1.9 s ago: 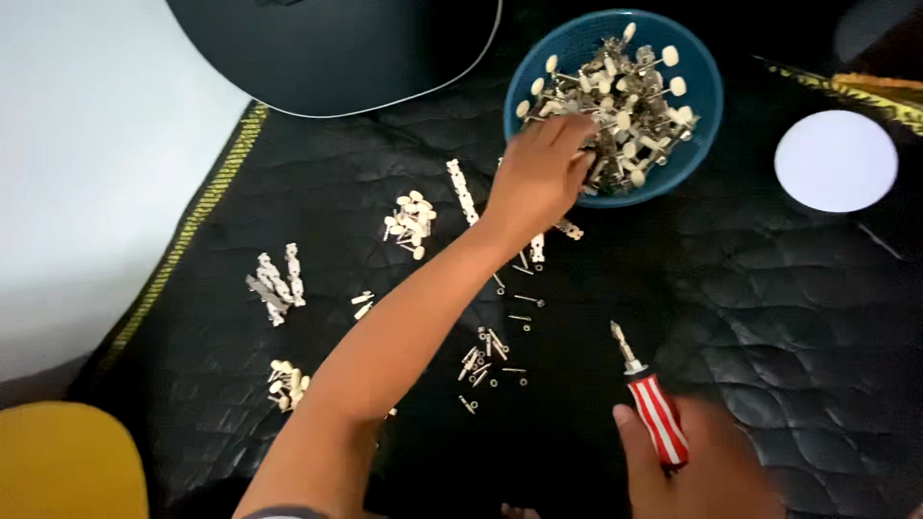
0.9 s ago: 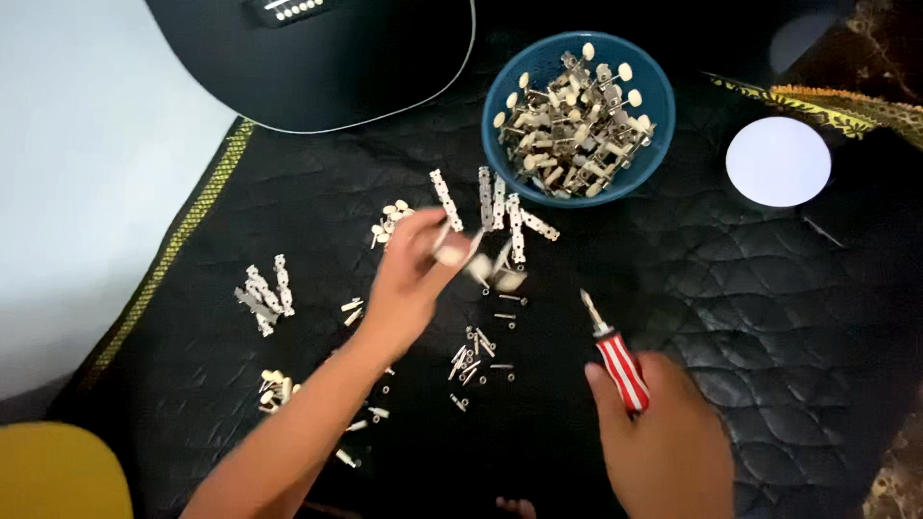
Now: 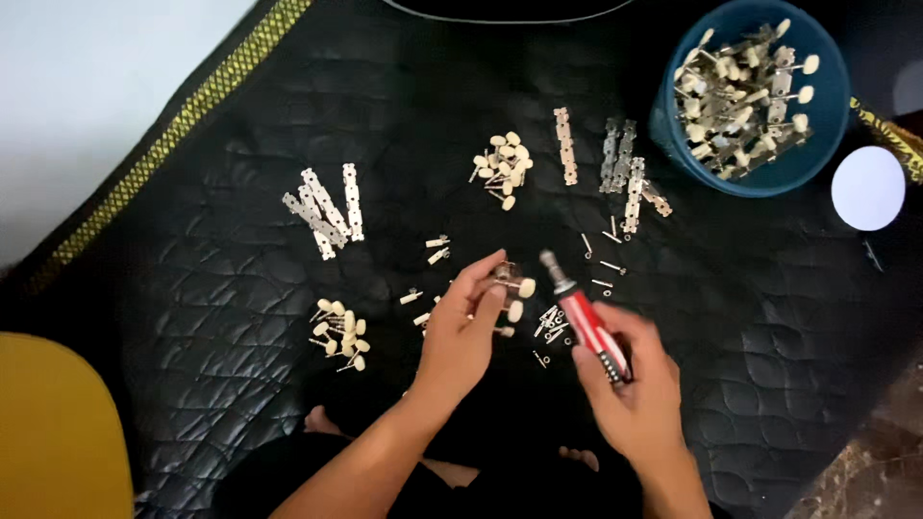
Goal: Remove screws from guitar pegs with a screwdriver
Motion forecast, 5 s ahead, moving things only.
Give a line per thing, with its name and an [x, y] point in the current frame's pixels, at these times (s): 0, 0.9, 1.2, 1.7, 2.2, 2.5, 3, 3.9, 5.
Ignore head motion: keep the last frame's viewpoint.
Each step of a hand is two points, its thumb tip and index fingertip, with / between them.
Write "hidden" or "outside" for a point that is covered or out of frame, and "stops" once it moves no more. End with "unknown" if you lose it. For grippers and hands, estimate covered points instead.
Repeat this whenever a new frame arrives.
stars-and-stripes screwdriver: [586, 320] [563, 342] [571, 340] [581, 337] [605, 340] [609, 328] stops
three-peg guitar tuner assembly: [505, 293] [508, 283] [510, 282] [525, 292] [540, 317] [546, 330] [546, 339] [552, 353] [551, 358]
left hand: [496, 289]/[505, 254] [496, 294]/[508, 257] [509, 296]/[515, 260] [514, 300]/[525, 268] [536, 319]/[542, 286] [545, 325]/[545, 294] [550, 328]/[549, 304] [557, 340]/[562, 320] [561, 339]/[560, 326]
right hand: [582, 353]/[600, 309] [561, 364]/[566, 333] [604, 355]/[577, 324] [591, 353]/[597, 306] [646, 350]/[643, 323] [632, 353]/[649, 323] [644, 350]/[664, 319] [647, 342]/[644, 314] [627, 334]/[644, 322]

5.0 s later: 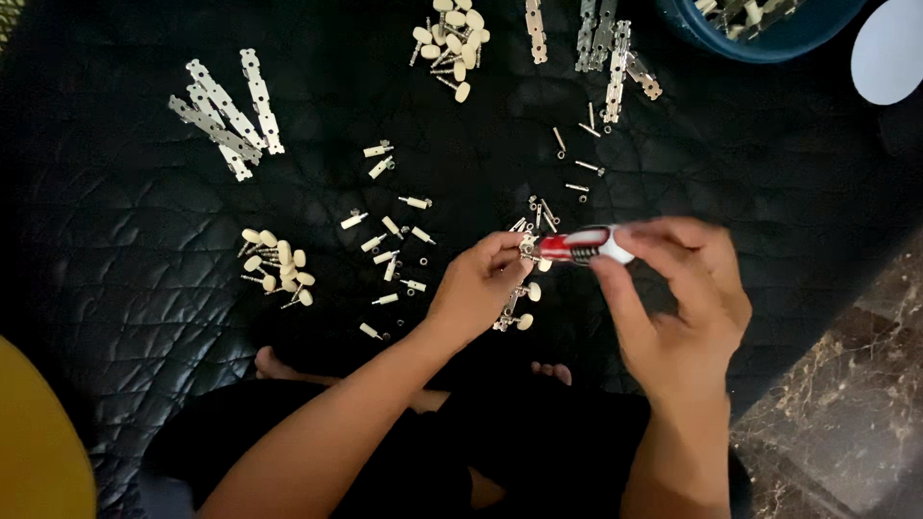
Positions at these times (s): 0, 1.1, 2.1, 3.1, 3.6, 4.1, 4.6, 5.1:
stars-and-stripes screwdriver: [580, 245] [585, 245] [581, 240] [588, 243] [587, 241] [586, 239] [591, 237] [597, 235]
right hand: [600, 254]/[621, 238] [600, 259]/[619, 229] [583, 254]/[609, 215] [584, 253]/[607, 220] [622, 257]/[612, 213] [603, 242]/[608, 220] [617, 248]/[622, 209] [613, 244]/[628, 205]

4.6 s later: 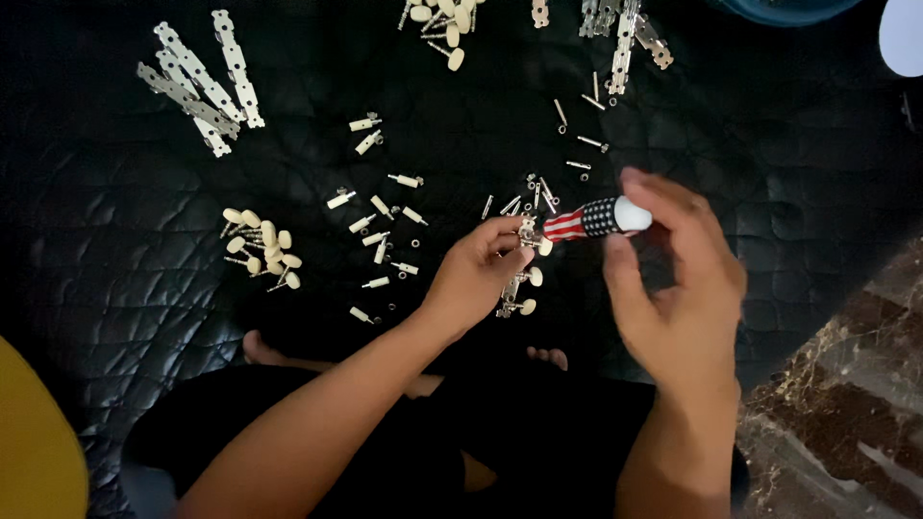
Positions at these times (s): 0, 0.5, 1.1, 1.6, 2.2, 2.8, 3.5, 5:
stars-and-stripes screwdriver: [591, 221] [598, 218] [606, 217] [585, 237] [585, 197] [560, 140] [595, 246] [562, 275]
three-peg guitar tuner assembly: [519, 268] [515, 264] [519, 248] [519, 243] [505, 242] [526, 225] [517, 209] [512, 215]
cream-knobbed tuning peg: [541, 245] [537, 243] [540, 218] [548, 220] [548, 171] hidden hidden hidden
left hand: [528, 251]/[528, 222] [524, 247]/[524, 231] [529, 255]/[535, 219] [523, 235]/[534, 209] [505, 226]/[506, 209] [528, 228]/[533, 219] [512, 230]/[514, 200] [506, 231]/[506, 199]
right hand: [620, 233]/[626, 190] [615, 228]/[633, 185] [623, 231]/[649, 188] [547, 230]/[552, 210] [553, 182]/[558, 170] [554, 89]/[555, 42] [623, 278]/[629, 248] [555, 304]/[560, 267]

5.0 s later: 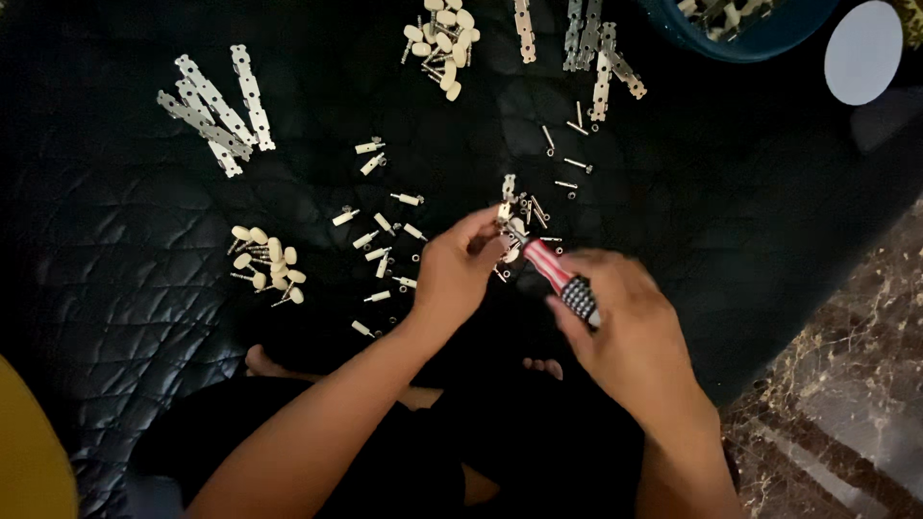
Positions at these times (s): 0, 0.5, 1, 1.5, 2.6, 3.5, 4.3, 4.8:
stars-and-stripes screwdriver: [557, 274] [577, 257] [590, 246] [593, 218] [567, 231] [556, 234] [563, 226] [566, 232]
three-peg guitar tuner assembly: [508, 225] [516, 242] [530, 250] [526, 246] [525, 244] [522, 239] stops
left hand: [503, 239]/[502, 210] [516, 260]/[519, 236] [530, 265]/[528, 242] [527, 260]/[527, 234] [524, 257]/[520, 233] [518, 258]/[519, 227] stops
right hand: [551, 301]/[555, 266] [570, 264]/[597, 239] [575, 241]/[621, 224] [600, 224]/[683, 166] [572, 237]/[611, 225] [584, 245]/[611, 214] [601, 241]/[627, 207] [578, 243]/[624, 228]

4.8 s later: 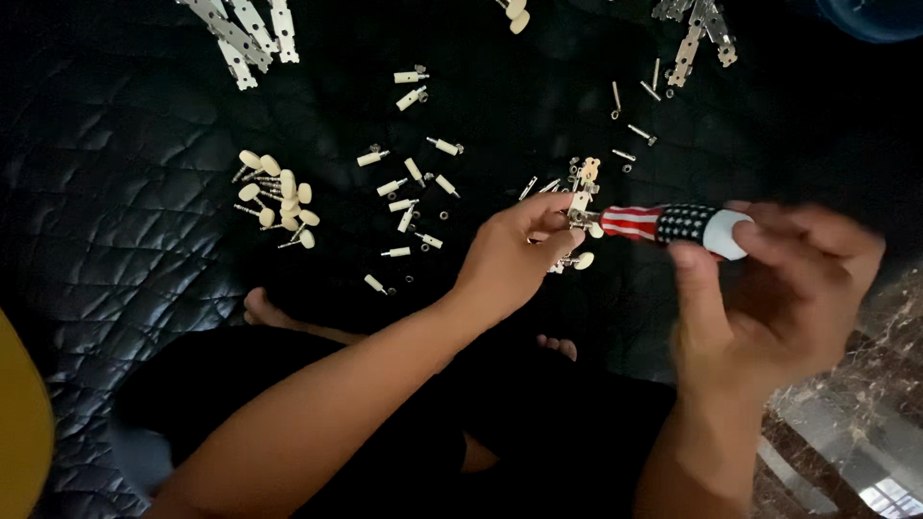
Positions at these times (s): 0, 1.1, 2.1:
right hand: [680, 241]/[748, 233] [699, 256]/[735, 204] [705, 251]/[736, 205]

